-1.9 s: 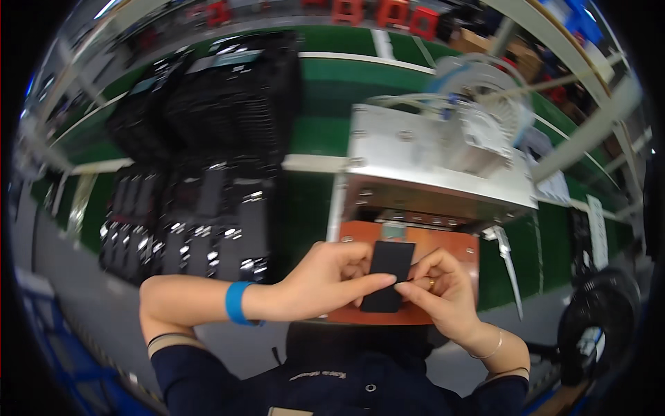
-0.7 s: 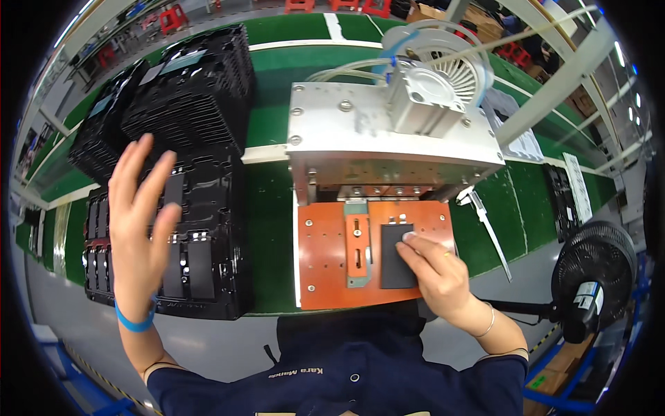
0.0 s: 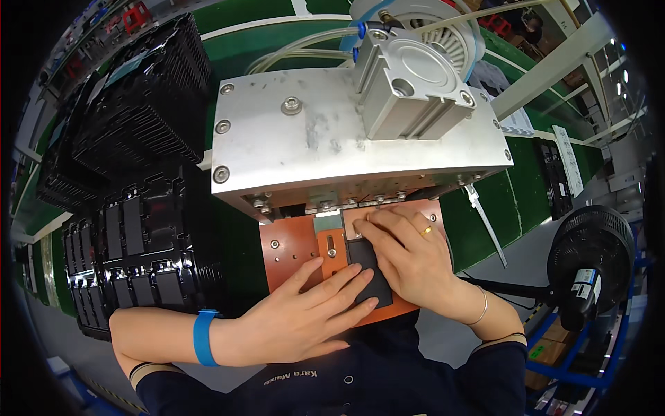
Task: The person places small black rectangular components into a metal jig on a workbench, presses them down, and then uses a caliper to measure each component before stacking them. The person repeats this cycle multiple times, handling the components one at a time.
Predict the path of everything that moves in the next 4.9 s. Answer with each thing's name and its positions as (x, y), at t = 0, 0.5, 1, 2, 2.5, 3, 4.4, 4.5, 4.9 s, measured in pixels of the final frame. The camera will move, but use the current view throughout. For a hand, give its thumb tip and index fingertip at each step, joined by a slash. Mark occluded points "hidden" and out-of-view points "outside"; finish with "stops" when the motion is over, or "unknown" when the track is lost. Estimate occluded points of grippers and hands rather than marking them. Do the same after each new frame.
black rectangular battery cell: (369, 274) (366, 270) (362, 242) (364, 241) (253, 261) (154, 217) stops
black rectangular battery cell: (143, 292) (143, 292) (143, 292) (143, 292) (143, 292) (143, 292) (390, 275) (378, 267) (368, 268)
black rectangular battery cell: (133, 226) (133, 226) (133, 226) (133, 226) (133, 226) (144, 216) (174, 222) stops
left hand: (345, 347)/(371, 305) (342, 348)/(367, 301) (346, 335)/(359, 271) (344, 316)/(362, 273) (238, 261)/(233, 271) (145, 206)/(130, 191) (175, 202)/(156, 211) (244, 252)/(220, 247) (350, 354)/(376, 299)
right hand: (383, 248)/(367, 226) (380, 284)/(378, 254) (371, 284)/(373, 255) (387, 243)/(395, 222) (370, 297)/(373, 276) (273, 337)/(272, 325) (409, 275)/(394, 264) (408, 274)/(391, 259) (382, 245)/(369, 230)

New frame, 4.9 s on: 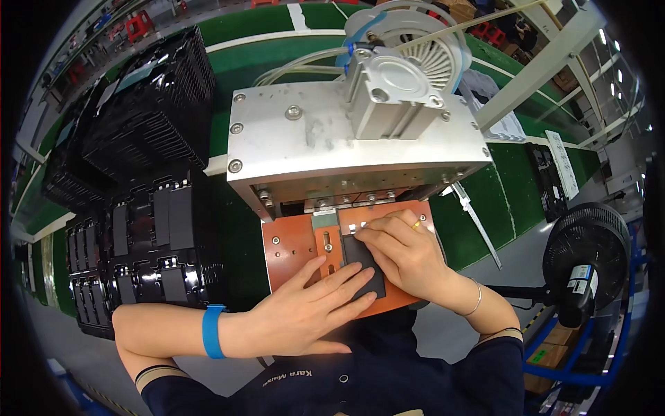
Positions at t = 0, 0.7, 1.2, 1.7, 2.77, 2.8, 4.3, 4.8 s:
black rectangular battery cell: (363, 266) (362, 269) (358, 246) (359, 244) (137, 207) (126, 210) (140, 224) (140, 224)
black rectangular battery cell: (181, 218) (181, 218) (181, 218) (181, 218) (181, 218) (181, 218) (364, 269) (364, 269)
left hand: (348, 351)/(371, 297) (348, 353)/(368, 300) (347, 337)/(355, 269) (350, 330)/(355, 268) (161, 221)/(164, 220) (128, 215)/(133, 209) (349, 342)/(367, 293) (344, 342)/(364, 292)
right hand: (376, 246)/(364, 232) (372, 252)/(361, 231) (367, 288)/(368, 257) (368, 287)/(369, 257) (276, 270)/(262, 258) (259, 265)/(239, 255) (373, 246)/(358, 229) (371, 248)/(350, 232)

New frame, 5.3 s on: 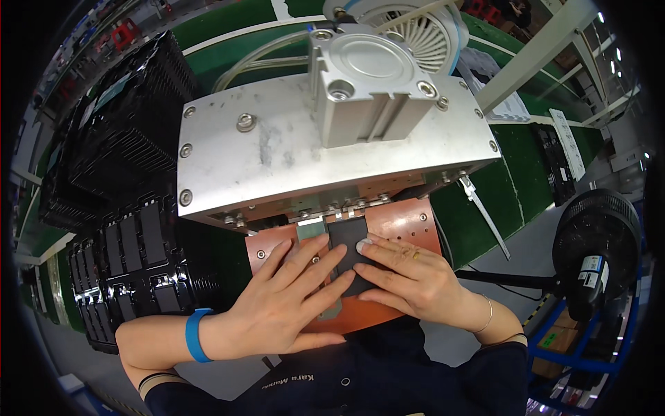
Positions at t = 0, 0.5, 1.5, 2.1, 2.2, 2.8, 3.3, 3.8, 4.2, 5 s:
black rectangular battery cell: (352, 255) (350, 252) (277, 318) (148, 309) stops
black rectangular battery cell: (167, 300) (167, 300) (167, 300) (180, 317) (182, 316) (233, 341) (359, 277) (359, 280) (358, 279) (351, 250)
black rectangular battery cell: (126, 307) (126, 307) (126, 307) (132, 311) (133, 310) (123, 296) (167, 242) stops
left hand: (341, 339)/(348, 275) (343, 330)/(348, 273) (271, 323)/(270, 322) (143, 313)/(128, 312) (145, 313)/(130, 317) (132, 299)/(129, 320) (170, 238)/(154, 248) (345, 358)/(365, 310) (344, 357)/(362, 312) unknown
right hand: (366, 300)/(364, 268) (366, 293)/(364, 263) (317, 316)/(322, 296) (188, 290)/(181, 285) (186, 290)/(179, 285) (262, 313)/(226, 316) (385, 267)/(368, 254) (372, 256)/(353, 239) (369, 255)/(347, 244) (363, 291)/(365, 260)

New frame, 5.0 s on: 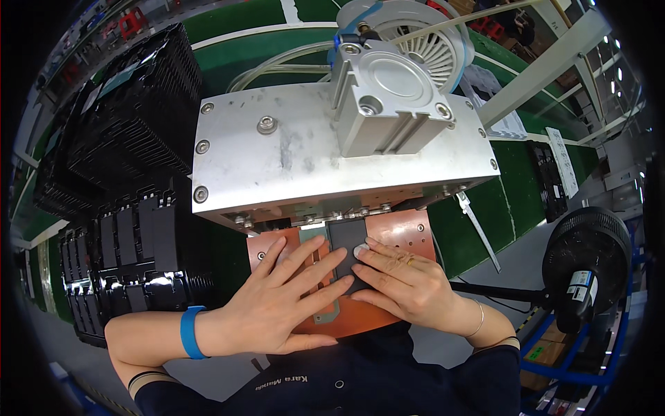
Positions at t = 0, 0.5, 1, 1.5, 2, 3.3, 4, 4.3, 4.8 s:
black rectangular battery cell: (351, 256) (350, 256) (352, 255) (350, 258) (356, 261) (300, 281) (294, 283) stops
silver digital caliper: (463, 202) (463, 202) (463, 202) (463, 202) (463, 202) (469, 200) (402, 267) (402, 266) (397, 262)
right hand: (359, 297)/(363, 267) (361, 298)/(365, 269) (361, 303)/(352, 272) (362, 293)/(356, 267) (367, 250)/(374, 224) (472, 218)/(481, 207) (405, 281)/(425, 252) (405, 281)/(424, 253) (402, 278)/(421, 247)

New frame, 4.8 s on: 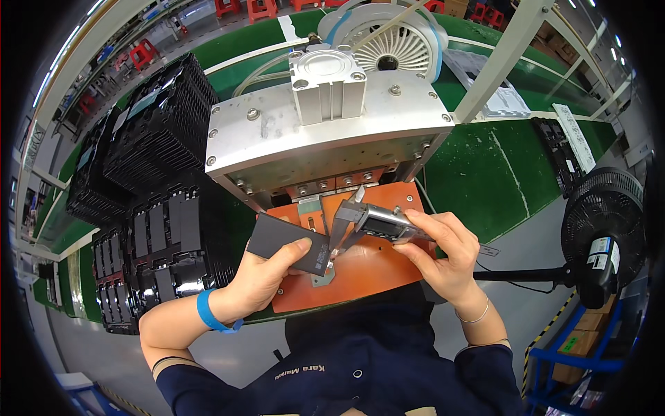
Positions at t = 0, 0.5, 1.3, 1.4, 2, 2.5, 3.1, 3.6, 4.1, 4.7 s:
black rectangular battery cell: (289, 244) (291, 244) (290, 243) (290, 243) (290, 242) (135, 273) (149, 295) hidden hidden (147, 292)
black rectangular battery cell: (190, 224) (190, 224) (190, 224) (190, 224) (190, 224) (190, 224) (190, 224) (189, 218) (196, 225) (361, 237)
silver digital caliper: (382, 224) (386, 223) (380, 235) (380, 235) (382, 235) (494, 178) (469, 180) (462, 183) stops
left hand: (305, 241)/(306, 235) (307, 241)/(313, 236) (305, 239)/(314, 233) (306, 239)/(314, 234) (307, 237)/(315, 231) (156, 266)/(148, 251) (163, 307)/(155, 286) (198, 227)/(171, 227) (199, 225)/(187, 243) (352, 253)/(351, 245)
right hand: (396, 246)/(406, 211) (398, 246)/(410, 210) (395, 255)/(407, 220) (395, 255)/(407, 220) (399, 255)/(412, 220) (494, 199)/(502, 182) (470, 191)/(480, 178) (528, 412)/outside outside (558, 411)/outside

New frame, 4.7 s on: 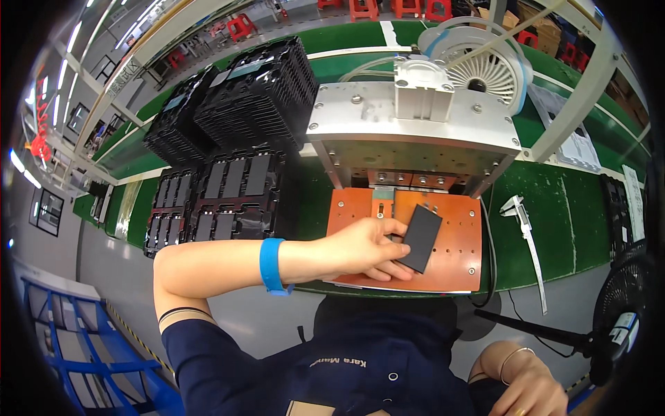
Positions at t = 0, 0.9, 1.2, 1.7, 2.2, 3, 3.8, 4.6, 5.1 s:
black rectangular battery cell: (419, 238) (426, 247) (426, 247) (417, 244) (437, 242) (424, 246) (420, 248) (418, 247) (414, 244)
left hand: (408, 248)/(408, 243) (349, 295)/(357, 232) (344, 293)/(362, 236) (361, 308)/(397, 254) (384, 292)/(416, 273) (368, 301)/(400, 272) (379, 310)/(407, 265) stops

